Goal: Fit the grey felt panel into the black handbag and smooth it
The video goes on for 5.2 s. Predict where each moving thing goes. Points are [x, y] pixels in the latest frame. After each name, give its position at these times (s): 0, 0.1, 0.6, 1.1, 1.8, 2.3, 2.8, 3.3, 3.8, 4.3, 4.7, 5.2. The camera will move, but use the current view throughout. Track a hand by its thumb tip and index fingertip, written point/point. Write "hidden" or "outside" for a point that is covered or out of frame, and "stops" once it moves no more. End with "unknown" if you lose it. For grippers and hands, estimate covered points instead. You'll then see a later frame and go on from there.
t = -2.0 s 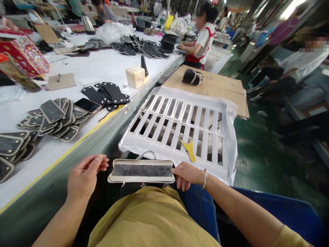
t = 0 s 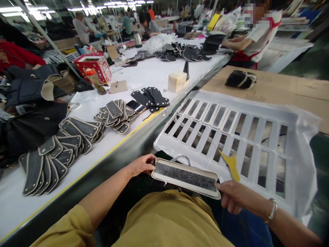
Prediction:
left hand: [155, 168]/[158, 161] [156, 168]/[159, 160] [160, 168]/[161, 160] [160, 167]/[160, 161] [160, 168]/[162, 161] [164, 163]/[166, 160] [164, 162]/[167, 162] [162, 163]/[168, 164] [164, 162]/[167, 163] [162, 163]/[167, 162] [163, 164]/[167, 166] [164, 161]/[165, 165]
right hand: [212, 183]/[220, 198] [212, 182]/[219, 196] [217, 184]/[220, 198] [218, 188]/[220, 196] [215, 187]/[220, 199] [212, 175]/[211, 172] [213, 175]/[210, 176] [212, 176]/[209, 177] [213, 174]/[215, 180] [214, 175]/[215, 180] [214, 179]/[212, 178] [212, 174]/[213, 176]

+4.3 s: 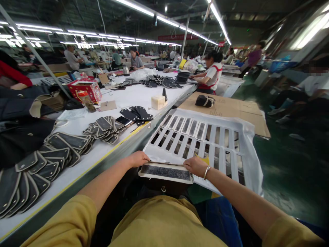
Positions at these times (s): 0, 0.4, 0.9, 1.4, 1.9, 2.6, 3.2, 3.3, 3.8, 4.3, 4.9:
left hand: [147, 162]/[151, 162] [148, 163]/[151, 165] [148, 161]/[149, 165] [147, 162]/[150, 166] [147, 162]/[151, 166] [175, 166]/[178, 168] [175, 168]/[177, 171] [175, 168]/[176, 171] [178, 173]/[176, 172] [179, 173]/[179, 168] [164, 165]/[168, 165]
right hand: [185, 165]/[187, 170] [185, 168]/[185, 168] [185, 166]/[186, 168] [185, 165]/[186, 169] [186, 165]/[185, 168] [186, 165]/[183, 167] [187, 168]/[184, 170] [187, 169]/[185, 170] [189, 174]/[185, 172] [183, 175]/[180, 168] [177, 168]/[175, 166]

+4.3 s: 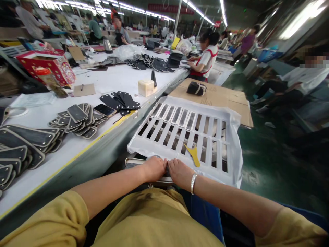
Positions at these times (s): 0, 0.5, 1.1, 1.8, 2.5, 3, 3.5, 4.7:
left hand: [166, 171]/[166, 164] [150, 162]/[155, 161] [150, 164]/[155, 162] [145, 163]/[151, 161] [136, 160]/[143, 161] [129, 159]/[135, 157] [128, 159]/[134, 158] [161, 181]/[164, 175]
right hand: [171, 172]/[167, 164] [164, 165]/[162, 162] unknown

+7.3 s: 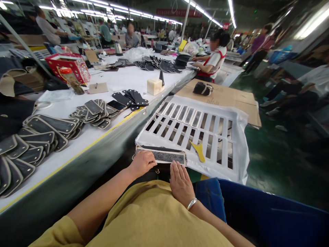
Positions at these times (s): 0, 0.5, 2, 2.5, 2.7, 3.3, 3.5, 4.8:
left hand: [157, 163]/[154, 165] [157, 162]/[154, 164] [136, 157]/[138, 153] [137, 144]/[136, 148] [115, 151]/[114, 158] [124, 170]/[125, 159] [140, 160]/[141, 155] [141, 158]/[142, 159]

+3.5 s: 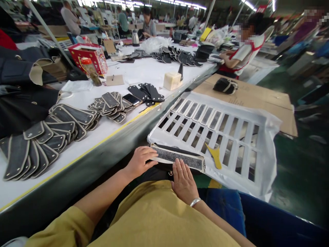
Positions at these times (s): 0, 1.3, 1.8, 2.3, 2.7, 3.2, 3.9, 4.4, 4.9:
left hand: [156, 163]/[157, 157] [156, 159]/[157, 161] [150, 157]/[151, 158] [148, 155]/[148, 152] [150, 154]/[150, 145] [153, 155]/[148, 144] [187, 168]/[189, 152] [194, 176]/[194, 154] [195, 175]/[194, 154]
right hand: [173, 177]/[173, 163] [162, 172]/[161, 159] [161, 171]/[161, 158] [152, 163]/[151, 153] [161, 167]/[159, 153] [175, 176]/[178, 158] [215, 165]/[215, 164] [218, 157]/[222, 156] [212, 152]/[213, 153]

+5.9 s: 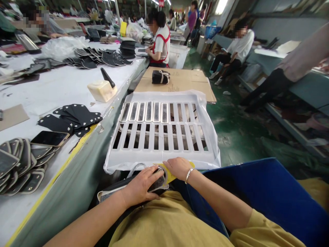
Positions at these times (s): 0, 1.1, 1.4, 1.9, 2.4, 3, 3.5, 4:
yellow plastic scraper: [172, 173] [173, 169] [171, 167] [170, 167] [171, 170] [175, 179] [183, 174] [196, 206]
left hand: [158, 197]/[163, 173] [152, 153]/[162, 163] [155, 162]/[158, 170] [155, 164]/[161, 170] [157, 168]/[161, 169] [162, 175]/[165, 167] [161, 171]/[161, 174] [169, 196]/[163, 165]
right hand: [164, 161]/[170, 168] [156, 159]/[163, 163] [155, 160]/[162, 164] [154, 160]/[161, 164] [155, 163]/[162, 167] [159, 169]/[164, 172] [173, 164]/[179, 174] [194, 204]/[186, 199]

